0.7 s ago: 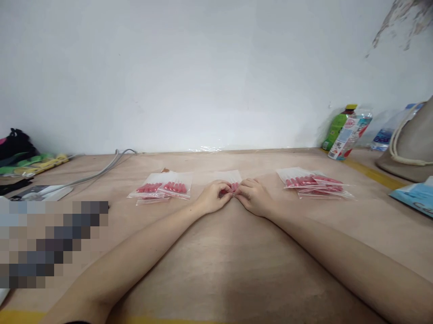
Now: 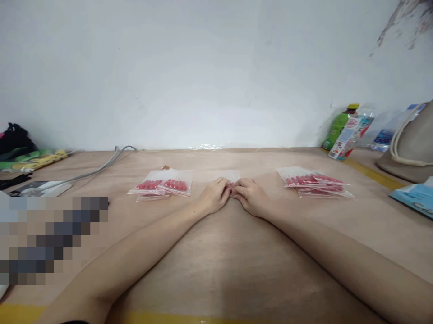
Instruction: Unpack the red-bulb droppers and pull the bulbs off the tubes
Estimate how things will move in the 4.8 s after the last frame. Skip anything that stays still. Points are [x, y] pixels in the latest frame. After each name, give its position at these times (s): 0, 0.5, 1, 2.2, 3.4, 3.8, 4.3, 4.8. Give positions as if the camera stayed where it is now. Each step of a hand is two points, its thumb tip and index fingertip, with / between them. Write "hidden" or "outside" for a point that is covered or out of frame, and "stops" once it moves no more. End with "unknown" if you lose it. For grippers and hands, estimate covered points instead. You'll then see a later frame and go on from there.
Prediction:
clear zip bag: [228, 181] [232, 193] [234, 193] [233, 193] [223, 185] [224, 184] [225, 187] [227, 191]
bunch of red-bulb droppers: hidden hidden hidden [243, 190] [259, 186] [256, 185] [263, 186] [282, 186]
left hand: [229, 189]/[232, 192] [228, 190]/[228, 178] [229, 193]/[231, 184] [230, 197]/[231, 186] [221, 190]/[219, 180] [215, 187]/[220, 183] [217, 192]/[220, 185] [217, 196]/[224, 186]
right hand: [235, 194]/[234, 198] [249, 189]/[250, 194] [251, 193]/[242, 188] [244, 197]/[239, 191] [258, 190]/[261, 188] [258, 190]/[257, 187] [260, 187]/[259, 187] [237, 192]/[235, 188]

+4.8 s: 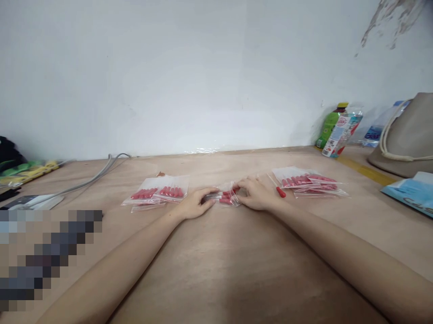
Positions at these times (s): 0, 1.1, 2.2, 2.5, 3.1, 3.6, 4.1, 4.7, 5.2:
clear zip bag: [223, 196] [223, 193] [209, 196] [205, 193] [199, 193] [199, 193] [193, 190] [188, 191] [188, 191]
clear zip bag: [172, 188] [172, 188] [172, 188] [172, 188] [171, 187] [215, 186] [225, 190] stops
bunch of red-bulb droppers: [226, 197] [237, 187] [261, 187] [261, 187] [261, 188] [264, 182] stops
left hand: [214, 201]/[221, 190] [216, 201]/[223, 188] [215, 193]/[213, 187] [210, 188]/[207, 184] [172, 185]/[165, 173] [211, 179]/[210, 175] [212, 194]/[209, 182] [229, 200]/[230, 202] [231, 199]/[230, 202]
right hand: [234, 196]/[232, 191] [241, 191]/[239, 186] [268, 190]/[263, 187] [266, 190]/[266, 185] [264, 191]/[263, 187] [246, 203]/[241, 197] [239, 202]/[237, 203] [243, 197]/[241, 200] [240, 198]/[237, 202]

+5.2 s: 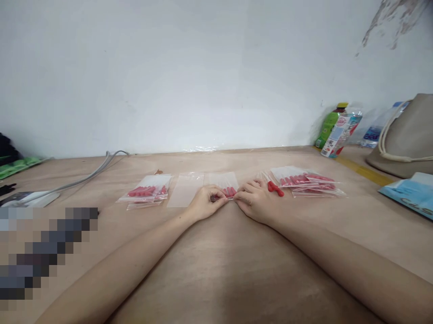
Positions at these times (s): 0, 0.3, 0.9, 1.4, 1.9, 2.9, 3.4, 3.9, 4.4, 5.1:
clear zip bag: [222, 186] [222, 186] [224, 191] [225, 195] [224, 197] [226, 197] stops
bunch of red-bulb droppers: hidden hidden hidden hidden hidden hidden [236, 191] [240, 189] [257, 176] [256, 189]
left hand: [228, 198]/[228, 200] [230, 199]/[232, 202] [220, 187]/[222, 188] [224, 205]/[227, 189] [212, 186]/[207, 173] [223, 203]/[227, 191] [218, 198]/[221, 187] stops
right hand: [237, 197]/[235, 201] [237, 198]/[235, 201] [238, 207]/[238, 211] [243, 196]/[238, 192] [240, 202]/[232, 190] [236, 205]/[232, 201] [240, 196]/[234, 191] [245, 192]/[241, 188] [257, 177]/[256, 176] [251, 194]/[252, 192]

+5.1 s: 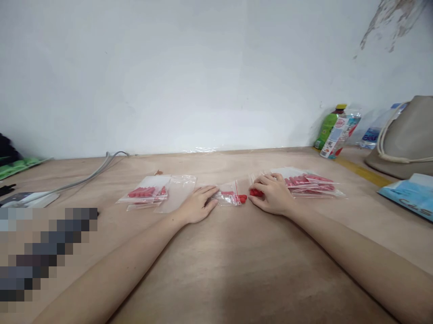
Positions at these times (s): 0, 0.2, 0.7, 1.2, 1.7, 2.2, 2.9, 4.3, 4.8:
bunch of red-bulb droppers: [256, 190] [259, 190] [266, 184] stops
bunch of red-bulb droppers: [234, 197] [234, 197] [235, 197] [231, 200] [233, 202] [234, 201] [240, 199] [263, 185] [262, 186]
right hand: [251, 194]/[252, 193] [253, 194]/[256, 193] [242, 203]/[241, 199] [236, 200]/[238, 199] [238, 211]/[239, 201] [236, 206]/[230, 203] [243, 205]/[240, 200] [268, 186]/[261, 188] [257, 193]/[257, 187]

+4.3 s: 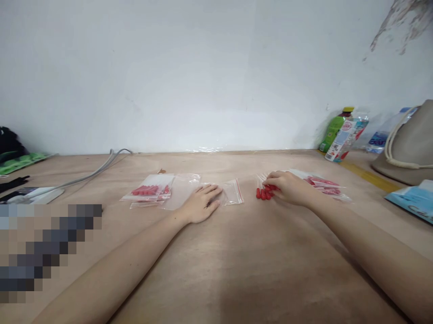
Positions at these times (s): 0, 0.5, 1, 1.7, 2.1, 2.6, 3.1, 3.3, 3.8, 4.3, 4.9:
clear zip bag: [226, 193] [226, 192] [226, 193] [225, 200] [211, 181] [184, 188] stops
clear zip bag: [150, 186] [150, 186] [150, 186] [150, 186] [150, 186] [153, 183] [154, 168] [194, 178] [207, 190] stops
left hand: [220, 202]/[223, 190] [219, 201]/[223, 190] [220, 201]/[223, 189] [212, 188]/[211, 186] [191, 175]/[194, 170] [170, 183]/[154, 173] [165, 170]/[155, 154] [200, 178]/[196, 166] [214, 207]/[219, 188] [215, 197]/[215, 181] [217, 204]/[216, 181]
right hand: [272, 188]/[264, 190] [260, 194]/[261, 189] [253, 198]/[251, 182] [239, 212]/[247, 213] [242, 207]/[239, 200] [242, 206]/[241, 201] [243, 206]/[242, 201] [243, 204]/[243, 201] [248, 195]/[249, 197] [234, 200]/[232, 198] [223, 192]/[215, 190]

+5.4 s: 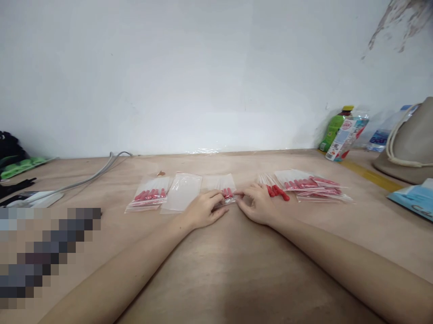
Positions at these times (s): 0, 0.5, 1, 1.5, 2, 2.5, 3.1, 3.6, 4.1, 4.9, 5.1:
clear zip bag: [220, 189] [220, 189] [219, 188] [219, 190] [228, 198] [227, 207] [227, 209] [227, 207] [223, 199] stops
bunch of red-bulb droppers: hidden hidden hidden hidden hidden hidden hidden [234, 200] [254, 171] [253, 186] [252, 188]
left hand: [226, 209]/[225, 206] [223, 201]/[225, 204] [223, 199]/[224, 201] [221, 193]/[223, 196] [219, 201]/[227, 192] [223, 214]/[232, 200] [223, 214]/[226, 199] [223, 213]/[224, 197] [217, 207]/[218, 191] [218, 207]/[219, 195] [218, 207]/[219, 195]
right hand: [240, 199]/[233, 195] [236, 199]/[236, 201] [233, 195]/[230, 199] [230, 200]/[230, 206] [246, 199]/[248, 204] [240, 206]/[236, 201] [236, 209]/[237, 209] [235, 206]/[235, 207] [263, 169]/[259, 163] [249, 199]/[243, 197] [250, 197]/[246, 196]

